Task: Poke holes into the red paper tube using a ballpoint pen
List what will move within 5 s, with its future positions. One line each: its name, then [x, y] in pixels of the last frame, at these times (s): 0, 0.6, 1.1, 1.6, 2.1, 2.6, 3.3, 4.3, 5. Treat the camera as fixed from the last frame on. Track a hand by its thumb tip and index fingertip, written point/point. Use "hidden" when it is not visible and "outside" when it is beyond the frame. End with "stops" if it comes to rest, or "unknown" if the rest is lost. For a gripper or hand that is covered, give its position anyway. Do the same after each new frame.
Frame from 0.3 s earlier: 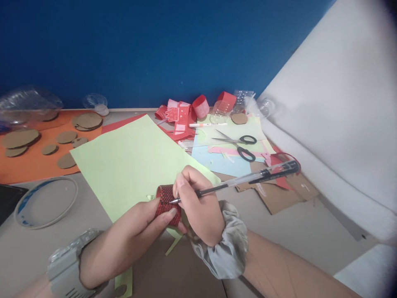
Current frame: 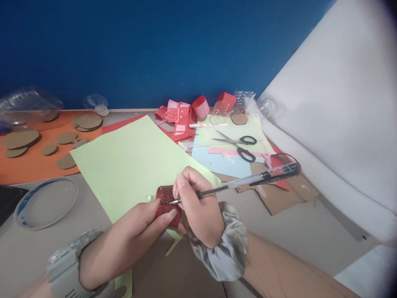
left hand: [176, 210]/[176, 232] [175, 209]/[183, 228] [177, 209]/[183, 231] [176, 209]/[184, 229] [176, 209]/[179, 231] [175, 209]/[180, 230] [176, 210]/[181, 231] [176, 208]/[183, 230] [177, 210]/[179, 238]

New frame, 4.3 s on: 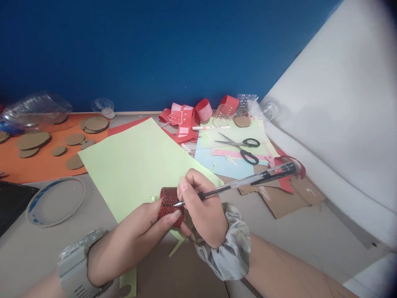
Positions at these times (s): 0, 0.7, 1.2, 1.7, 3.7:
left hand: [180, 209]/[187, 231] [181, 211]/[183, 239] stops

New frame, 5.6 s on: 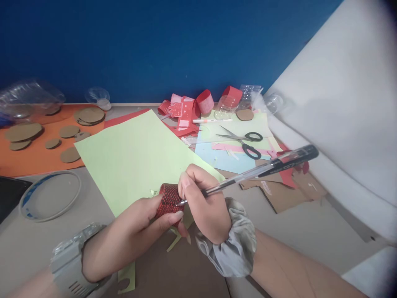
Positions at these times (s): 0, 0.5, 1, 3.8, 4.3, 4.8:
black ballpoint pen: hidden hidden [241, 173] [232, 168] [233, 167] [230, 166]

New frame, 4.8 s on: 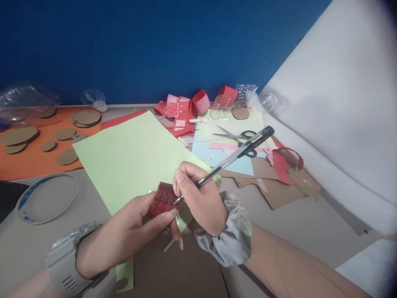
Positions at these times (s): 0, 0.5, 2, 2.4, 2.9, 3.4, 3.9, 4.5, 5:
left hand: [176, 210]/[176, 237] [177, 213]/[167, 241] [175, 215]/[164, 238] stops

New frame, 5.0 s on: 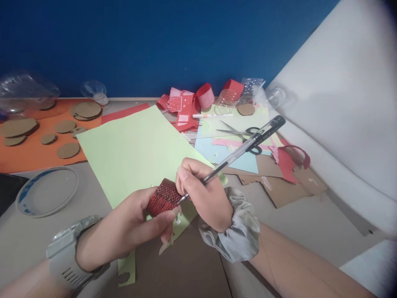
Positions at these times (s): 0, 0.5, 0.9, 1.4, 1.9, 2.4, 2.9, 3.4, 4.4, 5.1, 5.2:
red paper tube with black pattern: [163, 198] [163, 198] [163, 198] [163, 199] [164, 198] [165, 202] [165, 203] [163, 203] [164, 203] [166, 218] [166, 216]
black ballpoint pen: [230, 160] [231, 160] [231, 161] [230, 161] [236, 163] [271, 178] [256, 173] [243, 166] [229, 158] [230, 171] [231, 170]
large light green paper sheet: [144, 162] [144, 162] [144, 162] [144, 162] [144, 162] [144, 162] [144, 162] [144, 162] [144, 162] [154, 179] [155, 177]
left hand: [178, 211]/[165, 236] [179, 209]/[166, 234] [178, 210]/[166, 234] [179, 211]/[165, 236] [179, 210]/[167, 234] [177, 216]/[170, 231] [178, 219]/[167, 230] [176, 218]/[167, 230] [178, 223]/[166, 229] [167, 251]/[163, 239] [168, 250]/[163, 240]
right hand: [175, 172]/[188, 192] [175, 171]/[187, 191] [175, 172]/[188, 191] [174, 172]/[188, 192] [178, 171]/[193, 193] [178, 178]/[194, 201] [176, 177]/[190, 201] [177, 174]/[188, 198] [170, 179]/[188, 197] [165, 185]/[184, 201] [165, 182]/[183, 199]

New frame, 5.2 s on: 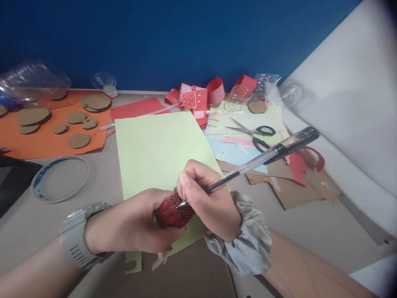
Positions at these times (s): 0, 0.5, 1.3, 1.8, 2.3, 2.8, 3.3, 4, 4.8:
red paper tube with black pattern: [174, 210] [174, 212] [171, 210] [179, 211] [179, 212] [179, 211] [179, 211] [179, 210] [178, 191]
black ballpoint pen: [245, 167] [243, 160] [246, 161] [252, 164] [257, 170] [253, 167] [251, 156] [244, 155] [265, 149]
left hand: [175, 243]/[171, 233] [176, 244]/[172, 236] [177, 235]/[173, 231] [188, 224]/[175, 248] [185, 226]/[171, 250] [185, 225]/[171, 247] [187, 223]/[173, 247] [189, 221]/[173, 245] [191, 199]/[194, 203]
right hand: [175, 176]/[193, 194] [175, 182]/[194, 197] [176, 187]/[197, 204] [178, 177]/[198, 196] [175, 176]/[197, 195] [174, 175]/[194, 193] [174, 183]/[196, 197] [176, 181]/[199, 197] [204, 138]/[209, 168]

